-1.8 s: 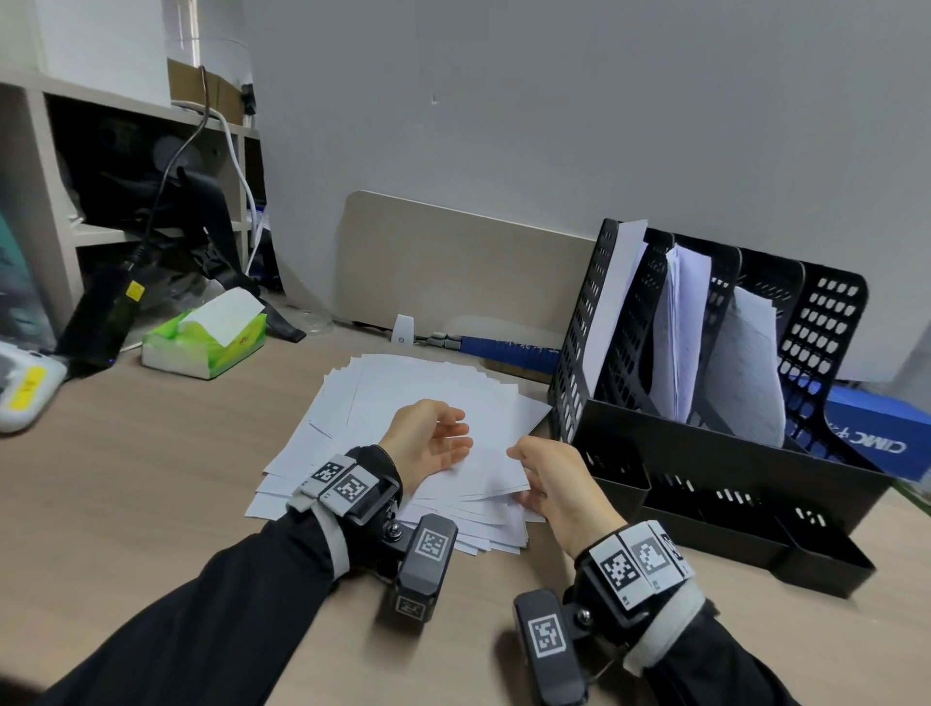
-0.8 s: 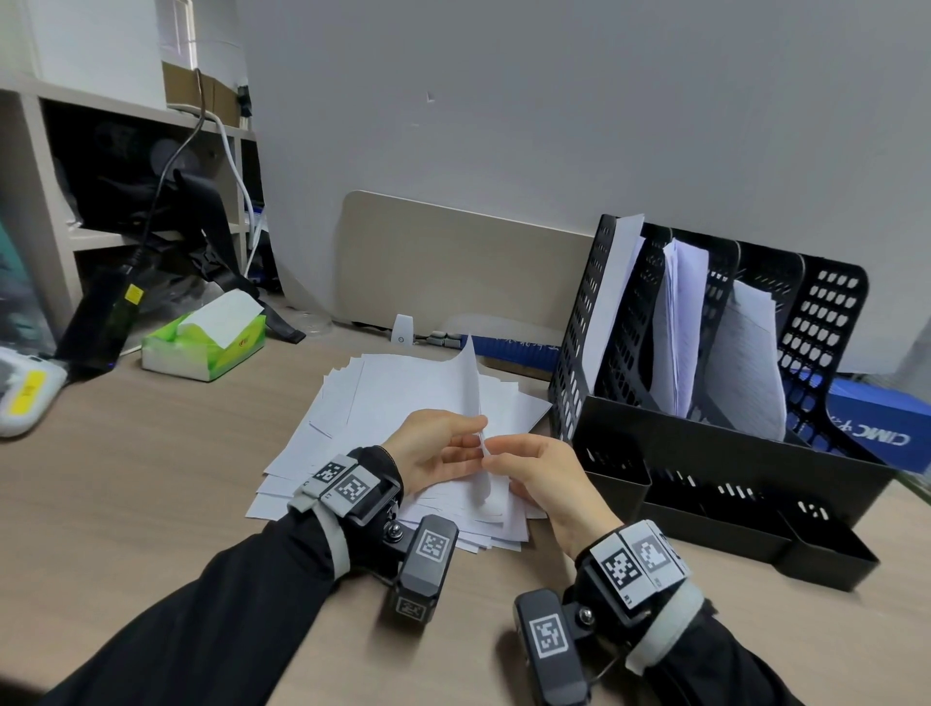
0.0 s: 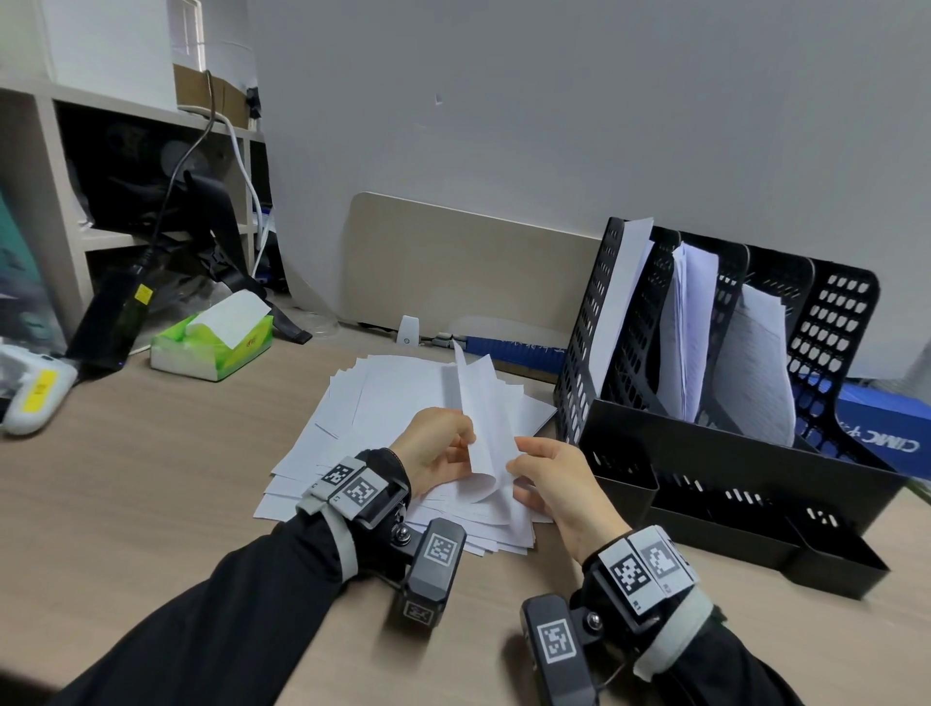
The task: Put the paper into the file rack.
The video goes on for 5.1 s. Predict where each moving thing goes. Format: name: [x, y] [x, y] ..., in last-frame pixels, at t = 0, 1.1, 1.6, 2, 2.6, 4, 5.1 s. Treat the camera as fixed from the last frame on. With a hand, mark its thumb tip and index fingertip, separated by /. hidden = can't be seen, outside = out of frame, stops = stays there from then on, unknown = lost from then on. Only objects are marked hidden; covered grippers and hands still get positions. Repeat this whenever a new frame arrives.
blank white paper sheets: [468, 415] [475, 425] [474, 419] [489, 430] [487, 422] [512, 329] [525, 344]
left hand: [466, 448]/[478, 435] [467, 423]/[485, 425] [447, 401]/[450, 399] [478, 400]/[495, 411] [502, 387]/[505, 402] [411, 348]/[423, 343] [450, 363]/[453, 355]
right hand: [512, 468]/[508, 444] [489, 439]/[483, 439] [531, 405]/[541, 430] [506, 418]/[498, 415] [506, 407]/[506, 402] [606, 399]/[589, 369] [548, 409]/[552, 380]

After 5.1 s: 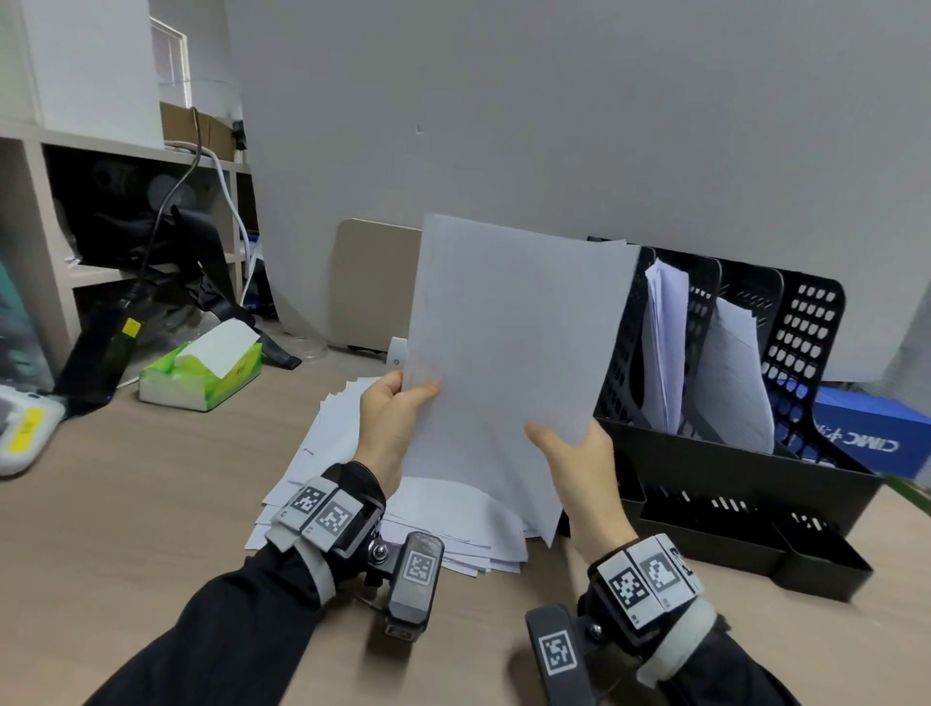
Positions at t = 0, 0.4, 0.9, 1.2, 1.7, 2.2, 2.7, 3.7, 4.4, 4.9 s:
blank white paper sheets: [509, 364] [599, 261] [887, 163] [928, 164] [859, 144] [660, 256] [608, 319] hidden hidden hidden
printed form sheet: hidden hidden hidden hidden hidden hidden hidden [448, 457] [464, 444] [455, 431]
left hand: [437, 385]/[440, 377] [448, 374]/[451, 372] [603, 371]/[645, 336] [617, 368]/[593, 316] [609, 371]/[604, 318] [607, 381]/[587, 323] [603, 386]/[626, 344] [415, 434]/[427, 425] [462, 436]/[462, 445] [452, 457]/[463, 455]
right hand: [534, 427]/[536, 399] [625, 307]/[628, 292] [838, 263]/[827, 251] [769, 256]/[742, 247] [707, 254]/[681, 276] [655, 313]/[651, 341] [626, 361]/[615, 371] [499, 433]/[496, 437] [495, 452]/[476, 446] [503, 442]/[503, 421]

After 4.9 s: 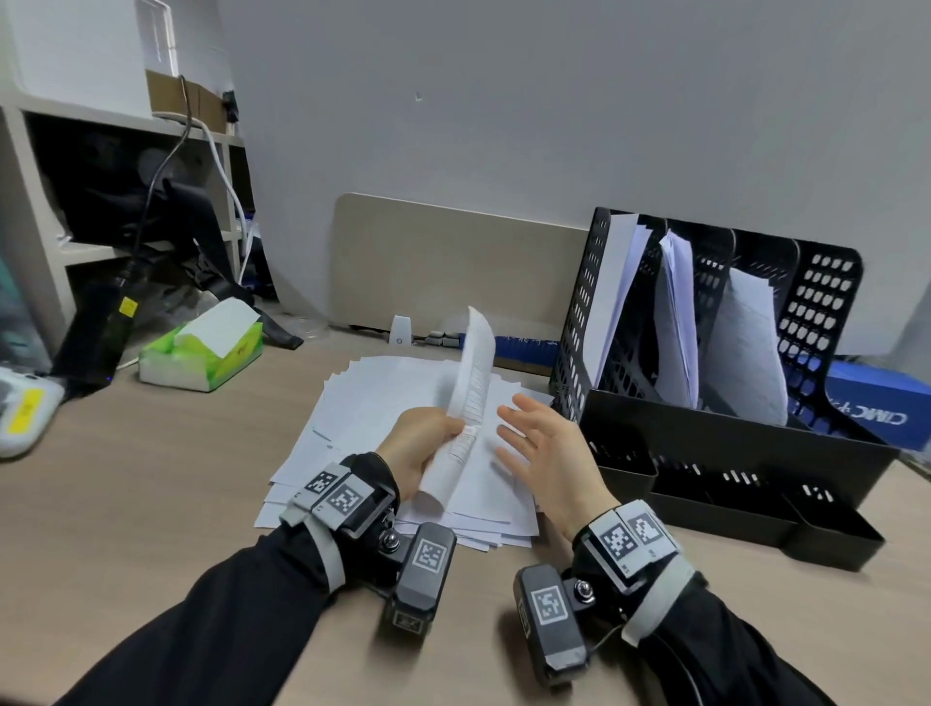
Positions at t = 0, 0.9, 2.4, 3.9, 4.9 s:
printed form sheet: [463, 408] [481, 414] [801, 134] [804, 264] [749, 311]
left hand: [460, 434]/[471, 432] [426, 397]/[438, 390] [589, 295]/[614, 302] [812, 337]/[805, 291] [790, 340]/[768, 292]
right hand: [512, 417]/[511, 397] [508, 427]/[512, 404] [843, 233]/[855, 241] [796, 327]/[775, 313] [749, 337]/[776, 311]

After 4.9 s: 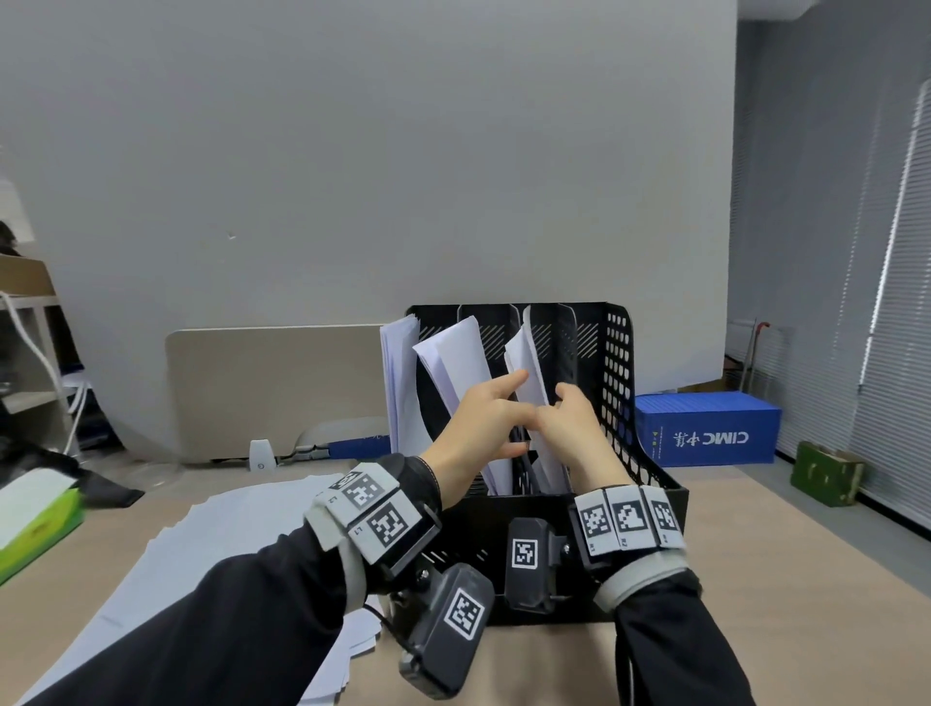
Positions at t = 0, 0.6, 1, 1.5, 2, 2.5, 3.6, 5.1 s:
printed form sheet: hidden hidden hidden [280, 579] [280, 579] [276, 561] [249, 480] [309, 342]
left hand: [537, 418]/[528, 370] [437, 417]/[456, 403] [300, 486]/[316, 478] [249, 566]/[261, 564] [246, 573]/[261, 569] [269, 557]/[285, 561] [222, 522]/[238, 506] [248, 383]/[257, 383]
right hand: [530, 412]/[560, 379] [468, 373]/[459, 383] [300, 489]/[294, 489] [307, 562]/[303, 564] [332, 577]/[328, 572] [307, 584]/[302, 550] [319, 538]/[313, 539] [387, 395]/[384, 381]

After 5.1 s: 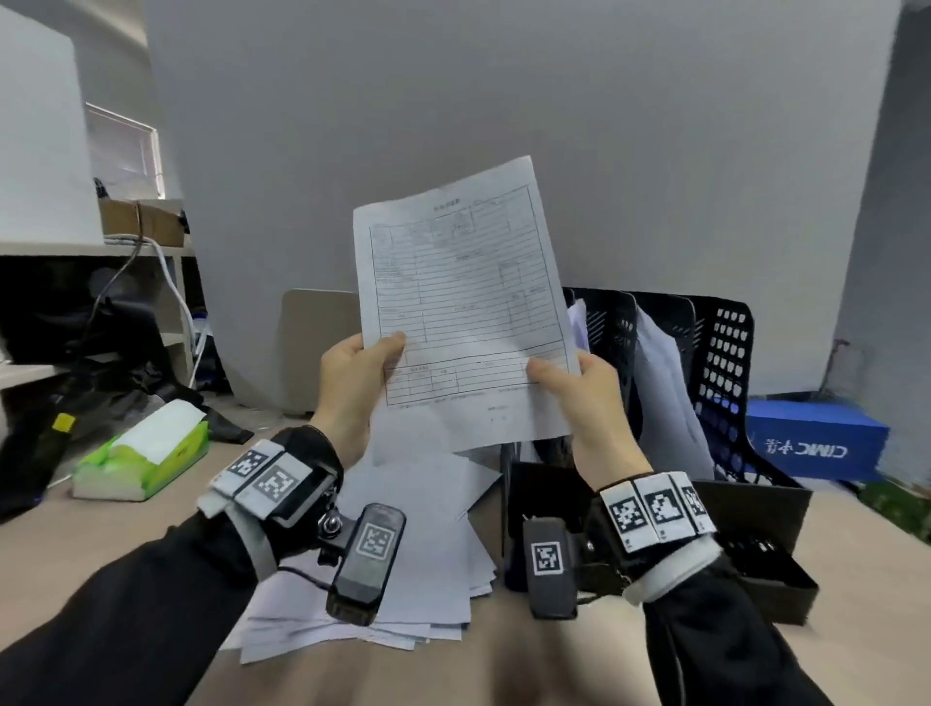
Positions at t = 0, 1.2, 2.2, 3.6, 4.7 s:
printed form sheet: [460, 306] [777, 282] [686, 313] [678, 381] hidden
left hand: [403, 338]/[411, 339] [645, 402]/[671, 385] [636, 390]/[623, 338] [650, 388]/[656, 329] [392, 490]/[399, 486]
right hand: [530, 362]/[525, 349] [793, 361]/[795, 353] [712, 378]/[733, 395] [684, 330]/[704, 308] [437, 504]/[435, 510]

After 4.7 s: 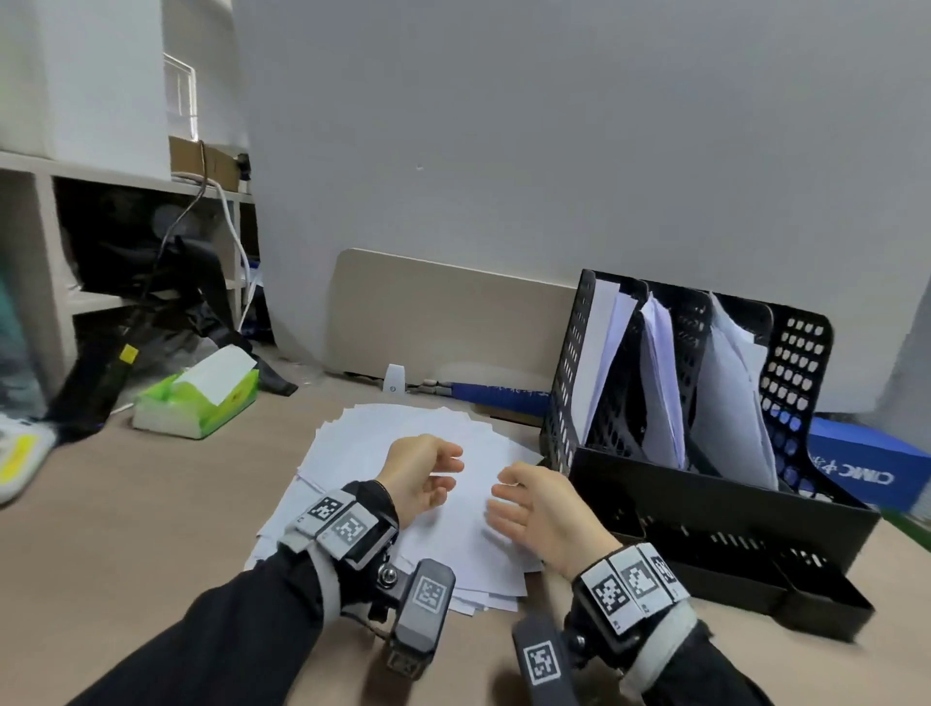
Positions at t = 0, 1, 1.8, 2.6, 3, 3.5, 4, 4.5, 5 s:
blank white paper sheets: [458, 488] [452, 454] [475, 454] [468, 453] [473, 464] [448, 455] [466, 450] [463, 361] [475, 353]
left hand: [452, 460]/[459, 456] [473, 484]/[469, 496] [491, 454]/[496, 483] [486, 460]/[477, 465] [451, 493]/[472, 476] [387, 452]/[395, 438] [480, 439]/[490, 460] [429, 413]/[440, 391] [400, 399]/[411, 382]
right hand: [497, 479]/[495, 485] [481, 519]/[459, 481] [470, 471]/[461, 472] [481, 469]/[464, 475] [499, 487]/[490, 488] [521, 473]/[507, 466] [470, 471]/[457, 467] [512, 448]/[529, 437] [497, 460]/[536, 421]

